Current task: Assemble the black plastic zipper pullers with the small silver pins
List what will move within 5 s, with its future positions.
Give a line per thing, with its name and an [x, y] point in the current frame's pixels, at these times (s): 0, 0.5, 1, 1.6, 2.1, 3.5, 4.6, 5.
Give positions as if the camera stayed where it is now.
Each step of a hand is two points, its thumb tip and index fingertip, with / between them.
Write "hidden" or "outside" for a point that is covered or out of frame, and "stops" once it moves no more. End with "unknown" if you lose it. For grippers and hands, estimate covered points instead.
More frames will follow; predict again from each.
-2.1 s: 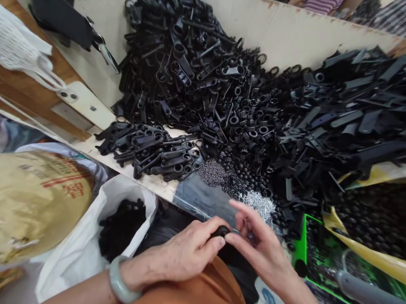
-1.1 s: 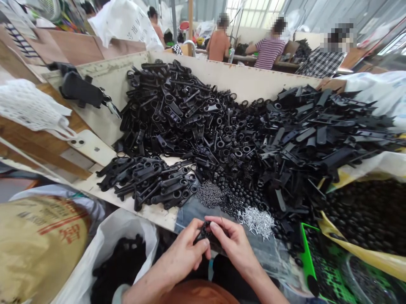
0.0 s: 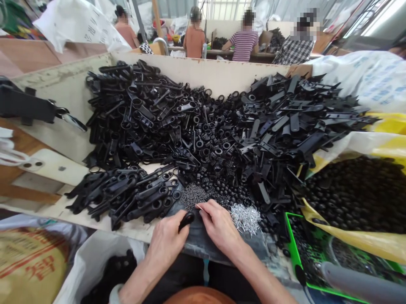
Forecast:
black plastic puller with ring end: [186, 220] [172, 221] [180, 227] [177, 223] [174, 223] [178, 231] [190, 240] [200, 244]
thin silver metal pin tool: [199, 207] [184, 209] [206, 217] [208, 217] [208, 212] [210, 222] hidden hidden
left hand: [183, 223]/[188, 226] [175, 221]/[176, 222] [183, 226]/[183, 233] [181, 223]/[181, 227] [173, 223]/[177, 225] [195, 227]/[191, 230] [207, 228]/[198, 238] [213, 260]/[214, 242]
right hand: [203, 211]/[195, 212] [193, 214]/[185, 212] [209, 221]/[205, 226] [204, 220]/[202, 227] [205, 222]/[203, 229] [199, 227]/[195, 233] [212, 234]/[206, 232] [215, 234]/[210, 232]

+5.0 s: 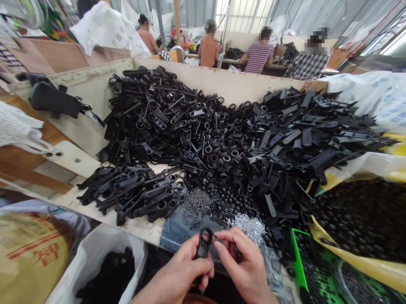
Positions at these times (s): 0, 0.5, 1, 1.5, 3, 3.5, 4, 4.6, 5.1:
black plastic puller with ring end: [203, 249] [202, 245] [199, 242] [198, 241] [194, 257] [196, 243] [198, 226] [202, 230] [204, 226]
thin silver metal pin tool: hidden [214, 248] [208, 249] [204, 245] [198, 262] [201, 261] [276, 198] [258, 192] [219, 226]
flat black plastic cover strip: hidden hidden hidden hidden hidden hidden [265, 196] [253, 195] [209, 229]
left hand: [215, 267]/[217, 250] [210, 262]/[214, 248] [202, 248]/[200, 234] [199, 244]/[202, 236] [197, 256]/[201, 249] unknown
right hand: [218, 241]/[214, 239] [213, 245]/[206, 248] [211, 246]/[201, 245] [217, 258]/[206, 258] [216, 279]/[207, 278] [204, 274]/[200, 273] [274, 205]/[272, 205] [251, 199]/[253, 199] [214, 235]/[211, 236]

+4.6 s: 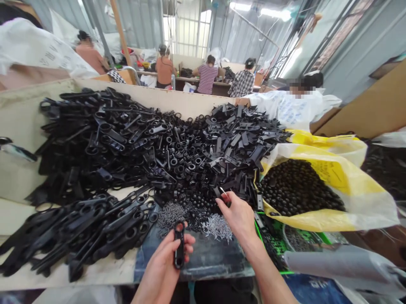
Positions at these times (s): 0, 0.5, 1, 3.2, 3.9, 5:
black plastic puller with ring end: [179, 246] [179, 240] [180, 237] hidden hidden hidden
thin silver metal pin tool: [223, 192] [193, 235] [187, 244] [254, 174] [255, 176] [230, 190]
flat black plastic cover strip: [220, 195] [185, 242] [183, 242] hidden hidden hidden
right hand: [219, 200]/[221, 199] [189, 246]/[188, 248] [189, 244]/[185, 248] [238, 187]/[242, 180] [243, 186]/[242, 182] [229, 192]/[232, 185]

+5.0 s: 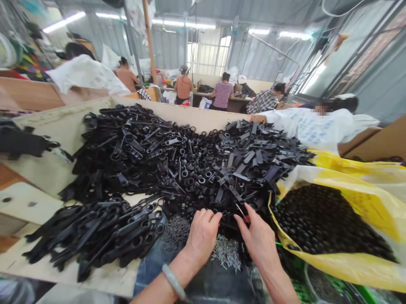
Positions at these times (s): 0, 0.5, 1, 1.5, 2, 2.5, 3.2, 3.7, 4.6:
thin silver metal pin tool: [240, 209] [226, 202] [194, 222] [210, 211] [191, 219] [174, 191] [196, 225] [212, 186] [212, 192]
black plastic puller with ring end: hidden hidden hidden hidden hidden hidden [182, 210] [181, 194] [190, 197]
left hand: [213, 221]/[221, 215] [191, 212]/[201, 201] [161, 212]/[167, 213] [174, 196]/[177, 199] [158, 184]/[160, 185] [153, 231]/[160, 234] [185, 210]/[182, 204] [176, 195]/[170, 177] [183, 203]/[180, 182]
right hand: [239, 212]/[243, 203] [225, 203]/[224, 198] [199, 228]/[195, 219] [209, 213]/[206, 211] [191, 219]/[187, 226] [172, 200]/[173, 194] [186, 233]/[184, 236] [212, 193]/[209, 193] [204, 196]/[199, 190]

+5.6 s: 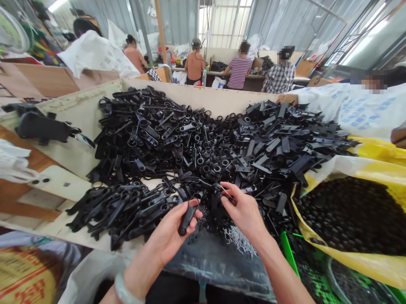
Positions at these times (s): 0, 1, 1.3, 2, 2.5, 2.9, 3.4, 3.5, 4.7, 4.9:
thin silver metal pin tool: [224, 189] [214, 231] [215, 248] [218, 279] [228, 258] [214, 250] hidden hidden [188, 238] [202, 242]
black plastic puller with ring end: [188, 217] [205, 238] [205, 251] [212, 279] [215, 274] [198, 269] [195, 271] [195, 272] [176, 243] [182, 240]
left hand: [194, 202]/[199, 203] [211, 241]/[217, 240] [214, 251]/[219, 254] [214, 285]/[217, 292] [210, 282]/[220, 269] [204, 283]/[205, 267] [203, 279]/[192, 260] [203, 281]/[192, 262] [177, 241]/[180, 246] [181, 241]/[184, 245]
right hand: [226, 198]/[222, 187] [217, 232]/[212, 239] [216, 247]/[208, 252] [222, 282]/[216, 280] [214, 268]/[212, 262] [202, 256]/[197, 255] [198, 268]/[192, 256] [198, 270]/[192, 257] [193, 241]/[190, 249] [197, 243]/[196, 249]

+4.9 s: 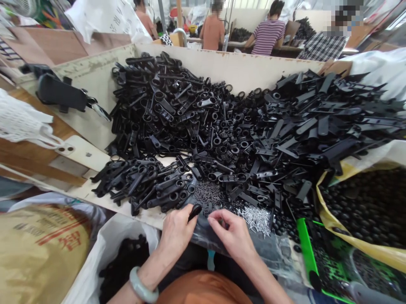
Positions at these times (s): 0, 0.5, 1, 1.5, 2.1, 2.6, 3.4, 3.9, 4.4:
thin silver metal pin tool: [214, 216] [236, 208] hidden hidden hidden [217, 230] [212, 223] stops
black plastic puller with ring end: [194, 213] [199, 219] [201, 222] [209, 229] [212, 227] [210, 224] [205, 218] stops
left hand: [193, 214]/[196, 217] [216, 218]/[211, 224] [217, 222]/[212, 227] [223, 225]/[218, 229] [224, 240]/[223, 233] [218, 231]/[219, 229] [209, 220]/[211, 224] stops
right hand: [210, 217]/[208, 222] [221, 217]/[217, 220] [220, 224]/[216, 227] [226, 230]/[223, 227] [222, 226]/[217, 226] [223, 229]/[214, 225] [224, 231]/[215, 238] [221, 229]/[215, 238] [219, 232]/[214, 244]

